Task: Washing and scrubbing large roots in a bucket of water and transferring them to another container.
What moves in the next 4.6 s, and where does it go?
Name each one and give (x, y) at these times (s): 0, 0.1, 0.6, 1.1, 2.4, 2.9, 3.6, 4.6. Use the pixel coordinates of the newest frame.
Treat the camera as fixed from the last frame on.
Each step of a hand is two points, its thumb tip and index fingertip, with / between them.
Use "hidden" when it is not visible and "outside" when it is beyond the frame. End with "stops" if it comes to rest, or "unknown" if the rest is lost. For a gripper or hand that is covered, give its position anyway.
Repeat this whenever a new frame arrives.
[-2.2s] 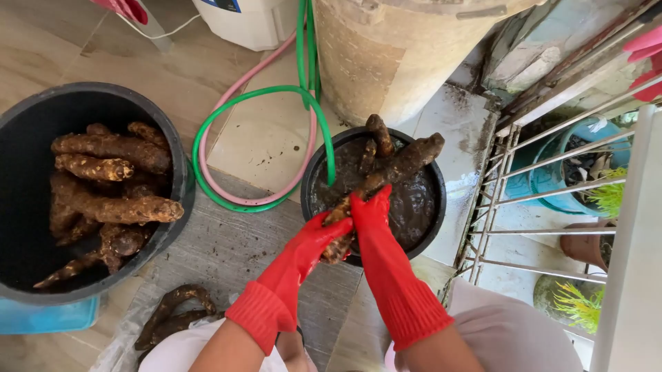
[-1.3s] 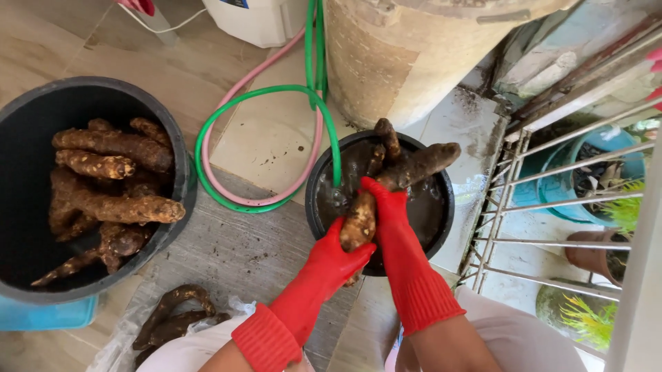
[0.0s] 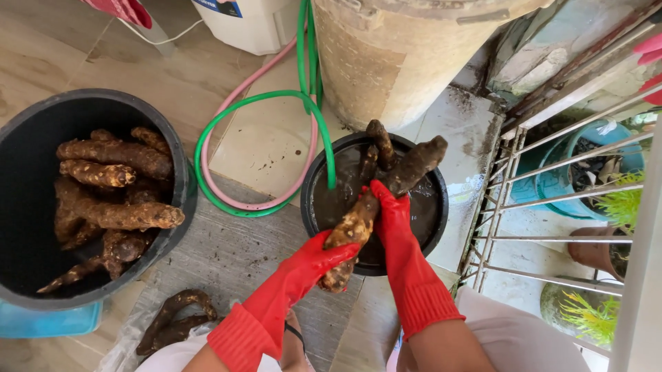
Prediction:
long curved brown root: (370, 204) (366, 206) (348, 217) (345, 210) (347, 212) (358, 219) (355, 216) (360, 205)
left hand: (358, 245)/(347, 236) (347, 251)/(341, 240) (331, 276)/(308, 228) (339, 272)/(311, 228) (344, 274)/(316, 228) (325, 234)/(335, 257) (366, 278)/(330, 235) (366, 276)/(334, 226)
right hand: (369, 182)/(378, 180) (376, 177)/(400, 179) (402, 212)/(398, 193) (391, 173)/(420, 199) (414, 179)/(405, 177) (393, 167)/(390, 167) (381, 175)/(394, 194) (400, 172)/(400, 199)

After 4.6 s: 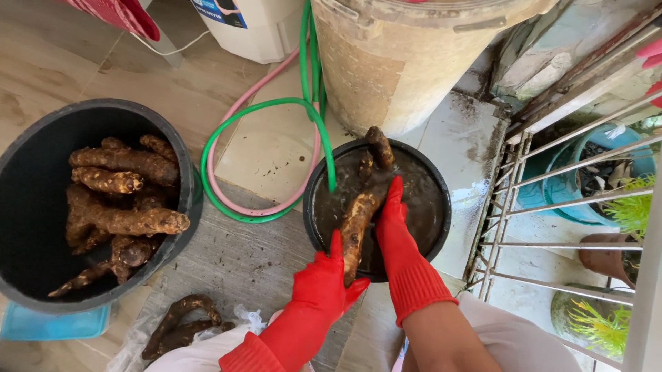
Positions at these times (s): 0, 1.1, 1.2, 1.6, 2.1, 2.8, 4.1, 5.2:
long curved brown root: (362, 210) (359, 219) (358, 213) (352, 210) (353, 216) (352, 219) (354, 213) (357, 217)
left hand: (368, 281)/(336, 231) (291, 201)/(317, 222) (289, 202)/(306, 201) (312, 205)/(296, 185) (313, 214)/(301, 199) (315, 216)/(304, 203) (295, 219)/(292, 196) (335, 244)/(316, 207)
right hand: (402, 177)/(403, 204) (371, 172)/(390, 188) (381, 167)/(397, 190) (406, 177)/(401, 192) (390, 177)/(407, 193) (404, 176)/(408, 200) (384, 173)/(384, 169) (382, 179)/(383, 176)

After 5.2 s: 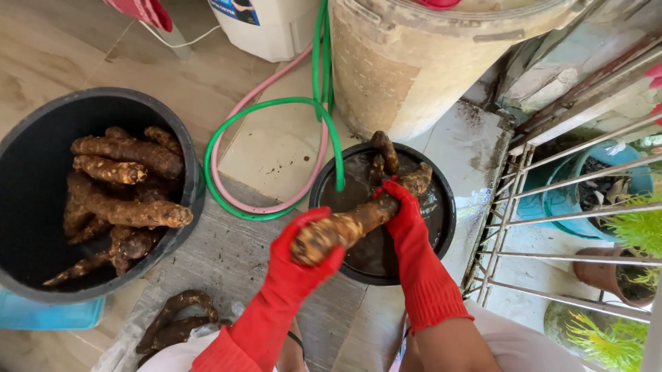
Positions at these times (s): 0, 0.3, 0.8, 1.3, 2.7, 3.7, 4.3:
long curved brown root: (362, 219) (349, 222) (350, 217) (375, 213) (364, 223) (359, 234) (369, 221)
left hand: (341, 246)/(324, 208) (280, 208)/(285, 202) (306, 218)/(291, 200) (375, 288)/(375, 258) (348, 254)/(332, 219) (356, 257)/(336, 217) (353, 301)/(387, 279)
right hand: (387, 182)/(388, 179) (403, 181)/(395, 169) (387, 178)/(385, 177) (398, 173)/(410, 181) (387, 194)/(410, 203) (404, 195)/(409, 214) (383, 184)/(403, 196)

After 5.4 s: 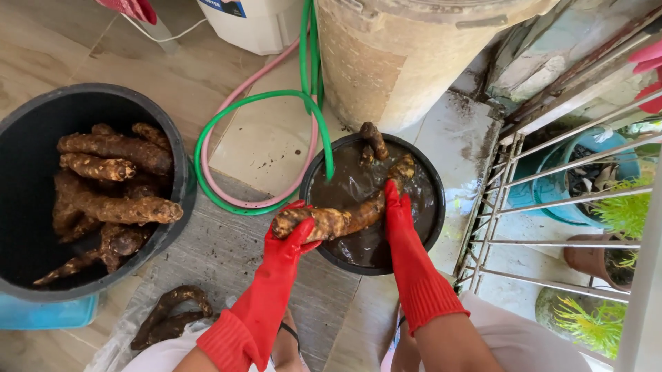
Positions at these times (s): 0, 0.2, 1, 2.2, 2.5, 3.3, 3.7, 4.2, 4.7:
long curved brown root: (350, 220) (347, 221) (346, 218) (355, 219) (353, 226) (345, 225) (349, 222) (379, 212) (415, 194)
small black bucket: (372, 204) (372, 204) (372, 204) (372, 204) (372, 204) (371, 199) (371, 201) (394, 188) (408, 178)
left hand: (312, 222)/(300, 202) (306, 215)/(296, 202) (298, 204)/(293, 209) (307, 217)/(299, 217) (316, 218)/(302, 209) (322, 219)/(299, 211) (312, 215)/(305, 217) (370, 210)/(354, 215) (402, 191)/(370, 188)
right hand: (388, 188)/(399, 195) (402, 177)/(400, 192) (391, 157)/(390, 169) (377, 196)/(396, 197) (409, 202)/(423, 195) (426, 212)/(451, 203) (437, 210)/(451, 199) (463, 192)/(467, 180) (483, 179)/(483, 171)

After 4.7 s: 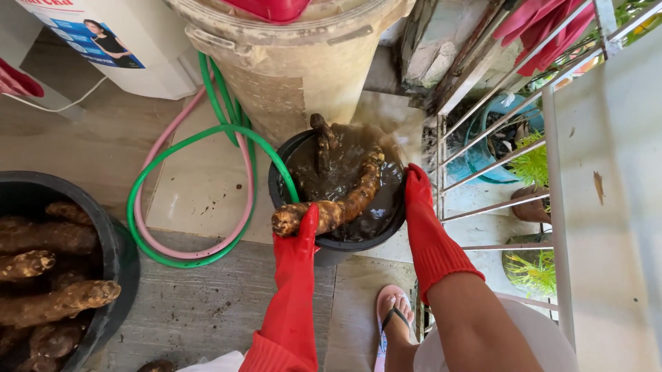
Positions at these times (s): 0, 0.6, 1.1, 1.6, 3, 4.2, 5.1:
long curved brown root: (339, 210) (343, 204) (326, 223) (309, 249) (274, 251) (284, 241) (306, 237)
small black bucket: (337, 192) (341, 190) (329, 200) (312, 223) stops
left hand: (322, 212)/(298, 214) (330, 201)/(301, 202) (291, 222)/(278, 231) (257, 258)/(252, 256) (222, 285)/(200, 252) (234, 282)/(208, 247) (206, 256)/(229, 256)
right hand: (413, 171)/(411, 163) (414, 171)/(413, 164) (400, 184)/(402, 173) (373, 216)/(368, 193) (340, 171)/(347, 177) (367, 145)/(365, 167) (375, 158)/(346, 150)

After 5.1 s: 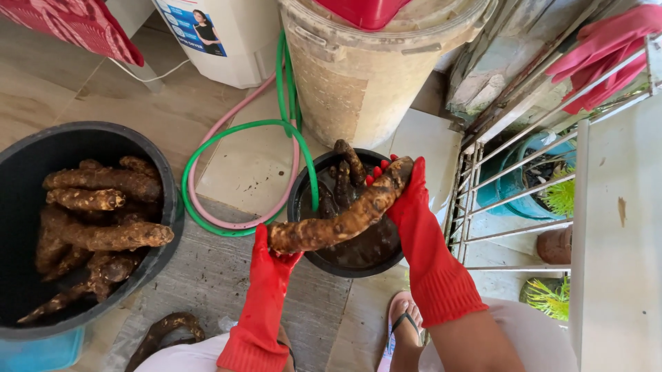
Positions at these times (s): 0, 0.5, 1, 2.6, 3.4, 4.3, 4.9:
long curved brown root: (346, 224) (349, 236) (333, 241) (331, 245) (331, 243) (335, 242) (338, 235)
left hand: (259, 223)/(276, 228) (279, 245)/(293, 244) (311, 281)/(295, 256) (305, 283)/(294, 253) (314, 277)/(300, 262) (305, 293)/(292, 259) (310, 293)/(302, 264)
right hand: (420, 166)/(395, 155) (407, 160)/(405, 162) (379, 202)/(371, 203) (375, 192)/(367, 193) (381, 214)/(371, 211) (370, 190)/(374, 186) (387, 183)/(383, 181)

